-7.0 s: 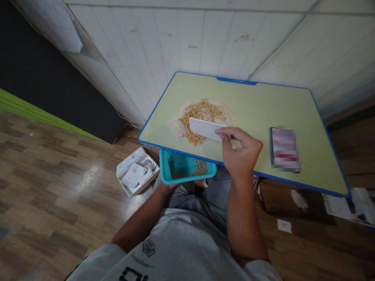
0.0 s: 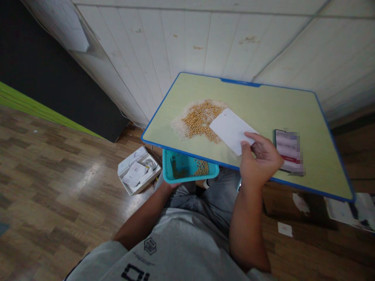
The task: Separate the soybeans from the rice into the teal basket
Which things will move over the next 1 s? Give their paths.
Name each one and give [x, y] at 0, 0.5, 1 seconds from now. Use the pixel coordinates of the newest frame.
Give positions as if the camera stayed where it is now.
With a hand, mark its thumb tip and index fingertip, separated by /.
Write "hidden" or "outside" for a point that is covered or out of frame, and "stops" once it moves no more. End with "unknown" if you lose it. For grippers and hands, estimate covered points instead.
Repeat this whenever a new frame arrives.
white plastic card: [233, 131] [224, 134] [218, 137]
right hand: [243, 141]/[242, 135] [236, 143]/[233, 137] [231, 144]/[228, 141]

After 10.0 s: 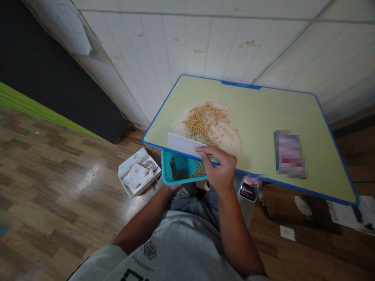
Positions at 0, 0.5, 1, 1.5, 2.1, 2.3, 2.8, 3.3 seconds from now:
white plastic card: [187, 147] [190, 146] [193, 144] [194, 145] [194, 144] [194, 144] [194, 143] [198, 142]
right hand: [204, 152]/[193, 152] [206, 151]/[196, 152] [209, 149]/[200, 150] [209, 150]/[201, 150] [210, 149]/[201, 149] [209, 149]/[201, 149] [209, 149]/[201, 148] [212, 148]/[206, 146]

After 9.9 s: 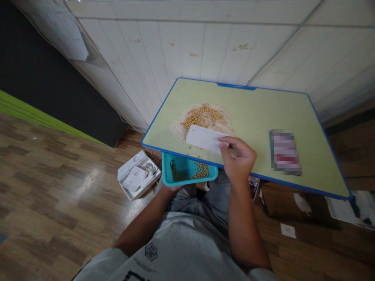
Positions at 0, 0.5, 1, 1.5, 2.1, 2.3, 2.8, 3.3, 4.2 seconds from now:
white plastic card: [207, 139] [202, 143] [199, 149] [198, 149] [202, 145] [207, 142] [206, 143] [207, 143] [206, 138]
right hand: [221, 143]/[216, 142] [216, 145]/[211, 144] [214, 151]/[208, 151] [213, 151]/[207, 151] [217, 148]/[212, 148] [221, 146]/[216, 146] [220, 147]/[216, 146] [220, 147]/[216, 146] [219, 144]/[213, 141]

